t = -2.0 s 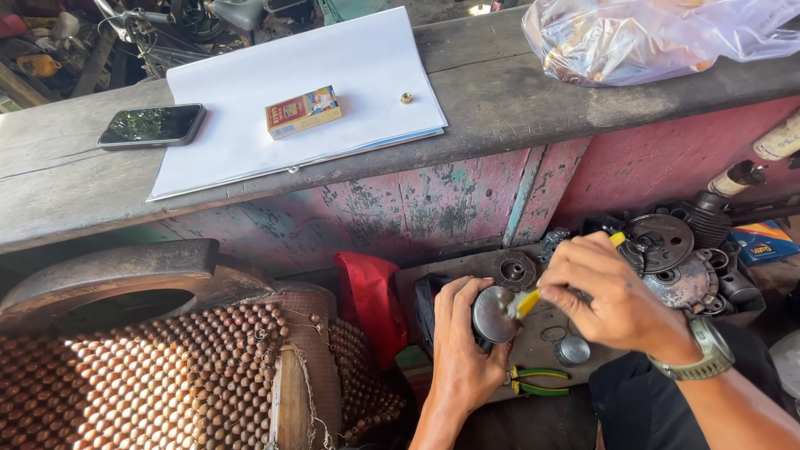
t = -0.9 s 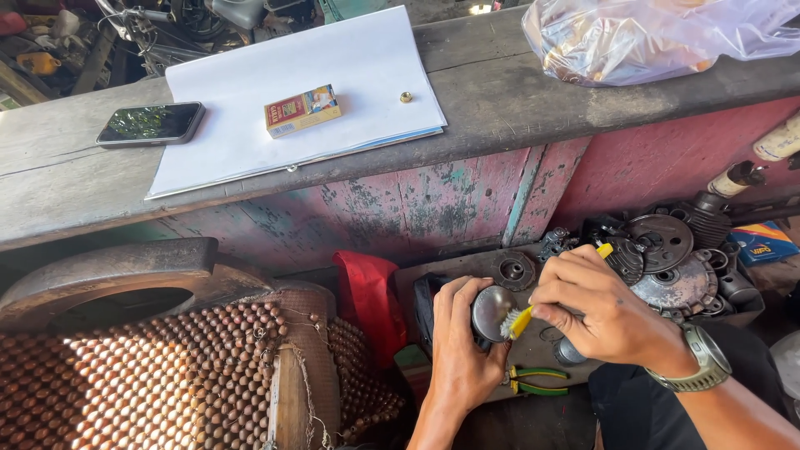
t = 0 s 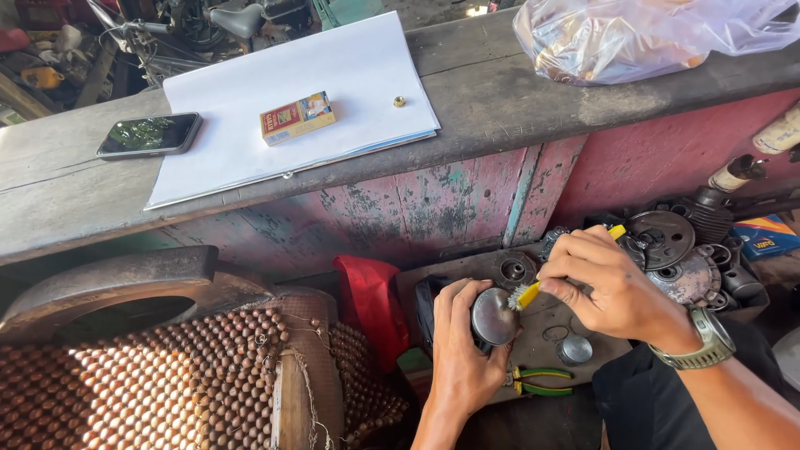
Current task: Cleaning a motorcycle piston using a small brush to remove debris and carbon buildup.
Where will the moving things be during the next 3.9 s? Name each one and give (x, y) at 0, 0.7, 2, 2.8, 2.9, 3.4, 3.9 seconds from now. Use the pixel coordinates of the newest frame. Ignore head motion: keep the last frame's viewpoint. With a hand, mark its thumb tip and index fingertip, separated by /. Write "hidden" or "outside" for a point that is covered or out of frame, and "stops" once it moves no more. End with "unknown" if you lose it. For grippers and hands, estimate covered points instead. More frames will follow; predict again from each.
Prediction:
small yellow brush: (532, 292) (533, 293) (527, 325) (534, 295) (531, 306) (535, 298) (529, 310)
left hand: (514, 323)/(486, 284) (516, 328)/(486, 284) (503, 335)/(483, 287) (509, 326)/(481, 285) stops
right hand: (540, 283)/(543, 285) (543, 283)/(545, 285) (532, 318)/(538, 315) (544, 283)/(547, 285) (537, 297)/(543, 297) (545, 287)/(549, 292) (535, 301)/(540, 300)

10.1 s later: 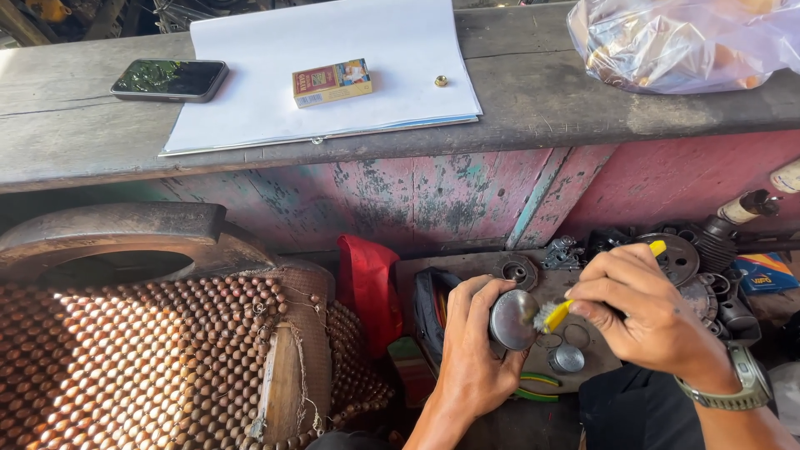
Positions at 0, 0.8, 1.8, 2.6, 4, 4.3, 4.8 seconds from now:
right hand: (571, 305)/(572, 301) (567, 317)/(564, 311) (565, 306)/(568, 302) (567, 311)/(570, 307) stops

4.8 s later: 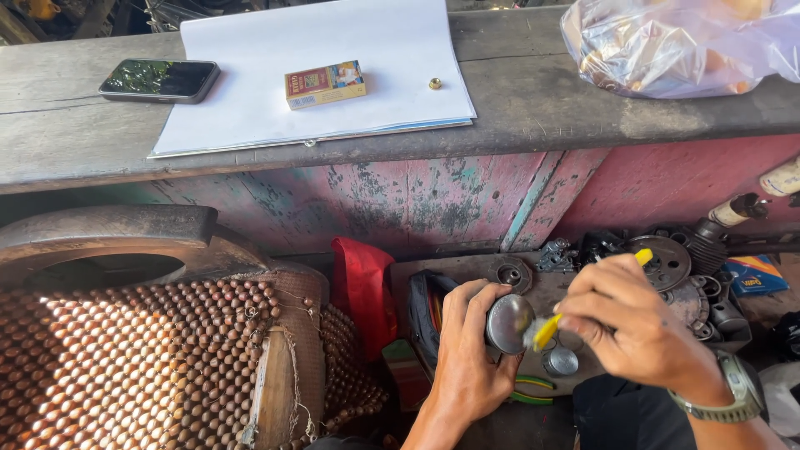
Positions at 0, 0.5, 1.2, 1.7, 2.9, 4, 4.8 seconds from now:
right hand: (560, 321)/(563, 315) (565, 305)/(567, 301) (563, 308)/(563, 304) (557, 322)/(558, 317) (557, 321)/(556, 314) (557, 326)/(557, 320) (566, 307)/(567, 304)

